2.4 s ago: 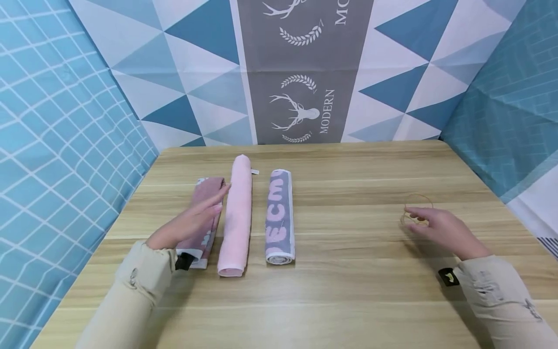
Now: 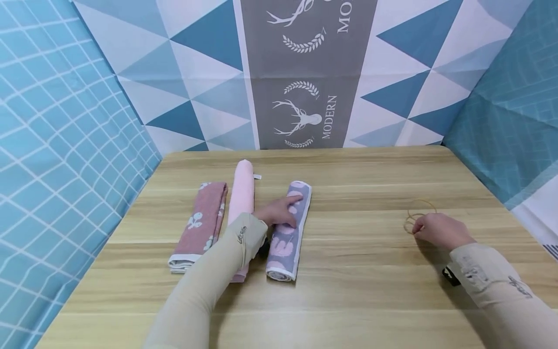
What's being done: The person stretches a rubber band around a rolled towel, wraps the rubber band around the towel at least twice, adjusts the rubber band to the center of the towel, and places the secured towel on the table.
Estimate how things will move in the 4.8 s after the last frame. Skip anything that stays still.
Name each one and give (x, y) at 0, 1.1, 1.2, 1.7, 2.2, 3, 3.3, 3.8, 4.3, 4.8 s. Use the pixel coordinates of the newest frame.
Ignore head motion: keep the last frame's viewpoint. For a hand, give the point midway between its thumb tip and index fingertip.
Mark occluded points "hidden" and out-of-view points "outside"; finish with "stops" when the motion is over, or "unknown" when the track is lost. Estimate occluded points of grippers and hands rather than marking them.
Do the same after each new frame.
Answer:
purple rolled towel with pink letters: (289, 231) (300, 210) (304, 208) (311, 209) (311, 207) (318, 205) (322, 206) (331, 211) (331, 211) (323, 200)
thin yellow rubber band: (411, 226) (411, 222) (412, 220) (420, 219) (421, 203) (424, 174) (417, 172) (392, 148) (362, 153) (356, 138)
left hand: (293, 212) (305, 196) (308, 196) (311, 198) (311, 197) (315, 196) (320, 200) (329, 210) (333, 209) (327, 191)
right hand: (413, 238) (414, 227) (415, 226) (425, 220) unknown

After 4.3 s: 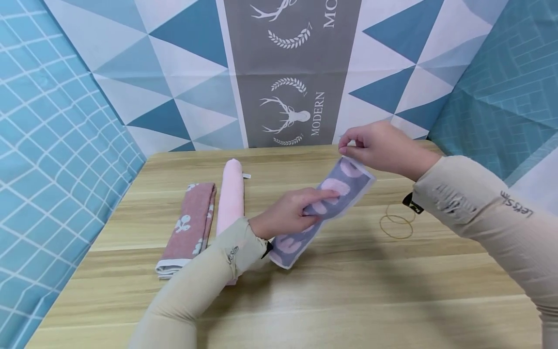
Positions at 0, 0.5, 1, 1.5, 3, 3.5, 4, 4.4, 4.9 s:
purple rolled towel with pink letters: (322, 209) (314, 198) (315, 195) (319, 201) (327, 204) (318, 200) (317, 194) (312, 191) (308, 193)
thin yellow rubber band: (350, 150) (345, 135) (352, 140) hidden (376, 167) (354, 159) (334, 152) (325, 166) (324, 168)
left hand: (323, 207) (317, 189) (315, 187) (322, 198) (326, 210) (322, 198) (316, 188) (312, 181) (307, 183)
right hand: (339, 153) (330, 157) (339, 152) (342, 153) (344, 151) (338, 172) (345, 163) (328, 174) (328, 173)

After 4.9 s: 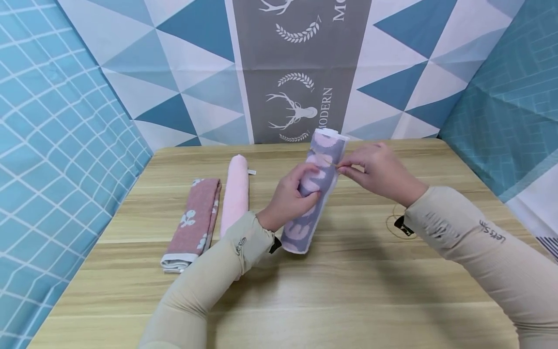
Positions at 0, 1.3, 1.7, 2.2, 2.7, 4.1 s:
purple rolled towel with pink letters: (314, 191) (306, 190) (307, 189) (298, 182) (284, 174) (294, 177)
thin yellow rubber band: (331, 166) (319, 167) (323, 166) (318, 162) (310, 158) (327, 160)
left hand: (314, 181) (309, 182) (306, 174) (296, 162) (279, 152) (289, 157)
right hand: (335, 171) (336, 172) (336, 171) (338, 175) (353, 174) (369, 175)

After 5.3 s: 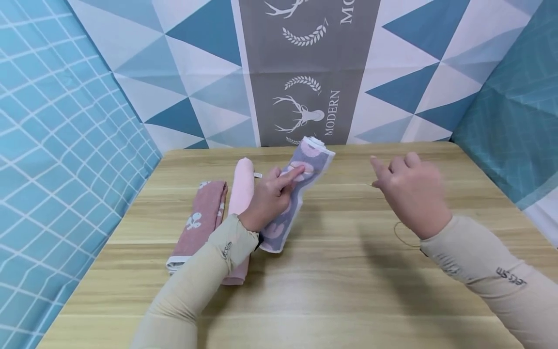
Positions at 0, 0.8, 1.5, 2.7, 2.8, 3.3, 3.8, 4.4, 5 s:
purple rolled towel with pink letters: (295, 195) (311, 200) (316, 211) (323, 224) (324, 225) (320, 217) (319, 216) (324, 207) (318, 203)
thin yellow rubber band: (331, 178) (345, 178) (346, 200) (358, 209) (358, 210) (341, 201) (342, 193) (352, 190) (341, 190)
left hand: (294, 176) (313, 183) (329, 201) (323, 217) (321, 217) (322, 200) (327, 203) (325, 192) (319, 184)
right hand: (370, 170) (353, 172) (339, 202) (360, 199) (362, 203) (342, 206) (348, 194) (348, 201) (340, 231)

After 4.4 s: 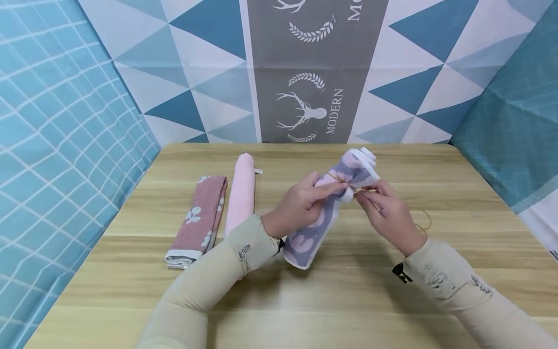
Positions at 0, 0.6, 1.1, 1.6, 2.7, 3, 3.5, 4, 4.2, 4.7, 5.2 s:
purple rolled towel with pink letters: (328, 206) (322, 201) (323, 197) (336, 203) (310, 200) (315, 201) (321, 202) (328, 211) (334, 218) (335, 222) (331, 229)
thin yellow rubber band: (356, 189) (347, 190) (349, 185) (355, 186) (331, 189) (344, 191) (350, 180) (352, 190) (352, 183) (371, 204) (368, 211)
left hand: (329, 191) (324, 182) (323, 177) (337, 176) (313, 174) (319, 176) (326, 178) (336, 185) (344, 189) (353, 202) (352, 209)
right hand: (351, 200) (344, 230) (366, 202) (352, 218) (345, 236) (392, 209) (422, 183) (355, 204) (347, 203) (361, 206) (362, 214)

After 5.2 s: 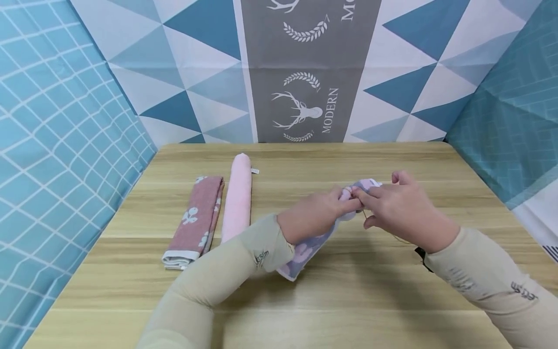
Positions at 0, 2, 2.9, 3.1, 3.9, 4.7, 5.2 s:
purple rolled towel with pink letters: (327, 228) (332, 196) (350, 188) (346, 191) (334, 200) (325, 211) (321, 213)
thin yellow rubber band: (363, 209) (335, 168) (348, 166) (343, 165) (319, 190) (301, 197) (297, 196)
left hand: (347, 208) (324, 175) (339, 178) (331, 168) (311, 183) (290, 192) (288, 193)
right hand: (357, 212) (342, 177) (359, 176) (351, 175) (325, 192) (320, 200) (299, 197)

